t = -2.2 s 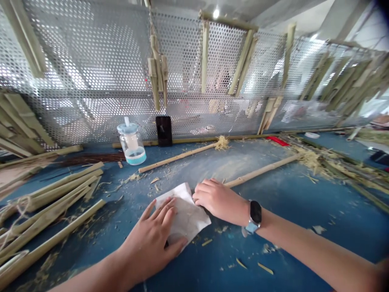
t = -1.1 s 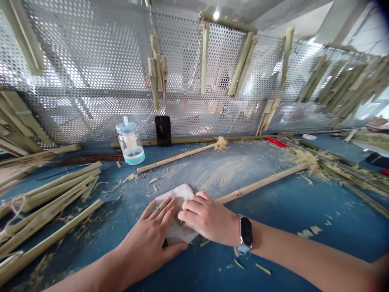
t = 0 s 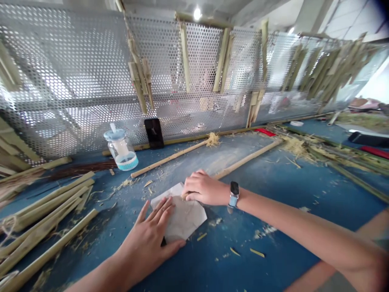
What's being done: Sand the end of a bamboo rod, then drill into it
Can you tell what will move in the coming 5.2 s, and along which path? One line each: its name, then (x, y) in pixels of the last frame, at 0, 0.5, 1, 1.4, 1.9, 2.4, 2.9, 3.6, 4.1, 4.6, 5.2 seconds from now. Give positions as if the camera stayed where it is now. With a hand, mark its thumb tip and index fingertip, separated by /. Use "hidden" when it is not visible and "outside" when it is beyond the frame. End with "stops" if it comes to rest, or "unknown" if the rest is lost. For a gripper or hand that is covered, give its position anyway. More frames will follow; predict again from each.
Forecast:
long peeled bamboo rod: (238, 165) (231, 170) (222, 176) (213, 178) (215, 170) (217, 164) (218, 173) (224, 159) (224, 166) (220, 179) (224, 162)
white paper sheet: (181, 214) (179, 219) (174, 216) (174, 215) (181, 220) (185, 217) (177, 218) (185, 221) (190, 229) (176, 232) (191, 230)
left hand: (183, 242)/(177, 207) (184, 243)/(178, 207) (186, 245)/(180, 209) (187, 246)/(179, 203) (186, 248)/(181, 203) (186, 250)/(181, 204) (185, 252)/(179, 205) (182, 262)/(184, 206) (178, 248)/(184, 211) (183, 258)/(185, 209) (183, 258)/(183, 208)
right hand: (183, 204)/(183, 205) (182, 212)/(183, 212) (183, 224)/(185, 225) (182, 227)/(182, 228) (183, 216)/(182, 217) (185, 207)/(186, 208) (183, 216)/(185, 219) (187, 203)/(188, 205) (193, 223)/(190, 211) (184, 236)/(186, 233) (190, 201)/(190, 201)

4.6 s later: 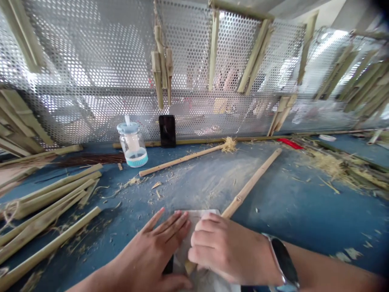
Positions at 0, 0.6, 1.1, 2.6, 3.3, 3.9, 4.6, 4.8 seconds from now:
long peeled bamboo rod: (243, 195) (249, 174) (251, 183) (249, 195) (252, 191) (246, 201) (248, 189) (242, 195)
white paper sheet: (185, 251) (203, 252) (204, 258) (203, 258) (202, 258) (204, 269) (205, 257) (205, 261)
right hand: (196, 260)/(196, 255) (203, 214)/(202, 213) (200, 224)/(201, 225) (203, 233)/(205, 233) (203, 227)/(205, 225) (197, 243)/(200, 243) (199, 227)/(202, 227) (195, 244)/(193, 237)

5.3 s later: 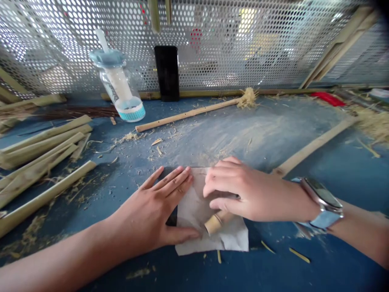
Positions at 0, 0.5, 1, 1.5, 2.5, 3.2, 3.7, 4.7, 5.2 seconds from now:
long peeled bamboo rod: (286, 168) (289, 167) (286, 149) (291, 142) (297, 146) (297, 145) (299, 148) (322, 152) (289, 170)
white paper sheet: (204, 211) (206, 209) (210, 209) (211, 211) (202, 215) (202, 215) (202, 215) (205, 208) (197, 210)
left hand: (196, 238)/(195, 177) (196, 236)/(196, 177) (195, 235)/(193, 175) (196, 237)/(193, 175) (179, 73)/(171, 68) (167, 86)/(161, 81) (178, 96)/(174, 90) (186, 234)/(188, 184) (187, 233)/(185, 177)
right hand: (211, 202)/(212, 201) (219, 214)/(224, 212) (209, 185)/(210, 185) (208, 179)/(206, 178) (201, 189)/(195, 182) (199, 191)/(195, 181) (200, 192)/(194, 182) (210, 177)/(217, 174) (190, 215)/(196, 211)

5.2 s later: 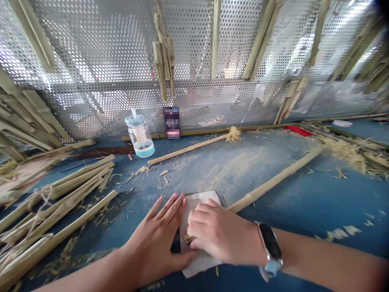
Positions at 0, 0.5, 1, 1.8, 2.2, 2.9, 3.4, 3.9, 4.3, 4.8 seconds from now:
long peeled bamboo rod: (261, 191) (260, 166) (254, 164) (243, 168) (245, 175) (241, 173) (237, 172) (245, 175) (245, 176) (244, 180)
white paper sheet: (201, 231) (209, 231) (209, 232) (208, 233) (208, 241) (209, 237) (210, 235) (209, 239) (210, 238) (208, 245)
left hand: (192, 253)/(189, 201) (192, 255)/(188, 201) (195, 258)/(188, 201) (195, 254)/(190, 203) (196, 254)/(192, 206) (197, 254)/(193, 205) (196, 255)/(193, 206) (193, 262)/(194, 207) stops
right hand: (194, 232)/(199, 229) (200, 208)/(202, 209) (208, 205)/(209, 209) (203, 219)/(206, 218) (200, 228)/(204, 226) (205, 237)/(205, 224) (205, 223)/(204, 221) (202, 223)/(208, 221) (203, 226)/(206, 222) (202, 236)/(202, 232)

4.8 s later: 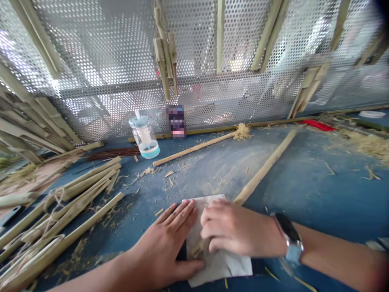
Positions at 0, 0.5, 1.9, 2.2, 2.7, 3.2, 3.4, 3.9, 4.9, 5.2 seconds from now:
long peeled bamboo rod: (254, 183) (257, 182) (250, 185) (260, 167) (260, 168) (261, 167) (257, 187) (263, 185) (282, 173) (278, 173)
white paper sheet: (216, 251) (216, 245) (217, 250) (217, 239) (217, 239) (217, 240) (214, 243) (216, 247) (216, 241) (215, 240)
right hand: (208, 243)/(209, 238) (211, 232)/(210, 226) (206, 237)/(206, 237) (217, 207)/(216, 207) (217, 207)/(216, 207) (222, 207)/(225, 209) (216, 251)/(223, 250) (217, 232)/(224, 235) (220, 213)/(222, 208) (218, 209)/(221, 206)

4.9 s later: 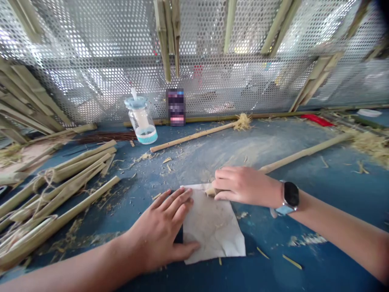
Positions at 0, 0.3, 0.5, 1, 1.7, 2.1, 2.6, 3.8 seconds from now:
long peeled bamboo rod: (283, 162) (279, 163) (285, 168) (283, 177) (300, 167) (304, 169) (297, 169) (287, 161)
white paper sheet: (211, 224) (211, 223) (212, 224) (212, 226) (210, 222) (210, 222) (193, 202) (201, 205)
left hand: (197, 246)/(194, 205) (197, 246)/(193, 204) (197, 248)/(192, 205) (195, 244)/(193, 203) (194, 239)/(193, 201) (196, 241)/(193, 202) (197, 241)/(187, 228) (197, 244)/(203, 229)
right hand: (216, 199)/(219, 194) (215, 195)/(218, 193) (214, 201)/(217, 199) (212, 212)/(219, 208) (214, 198)/(219, 197) (215, 187)/(218, 185) (214, 185)/(212, 180) (208, 189)/(207, 187)

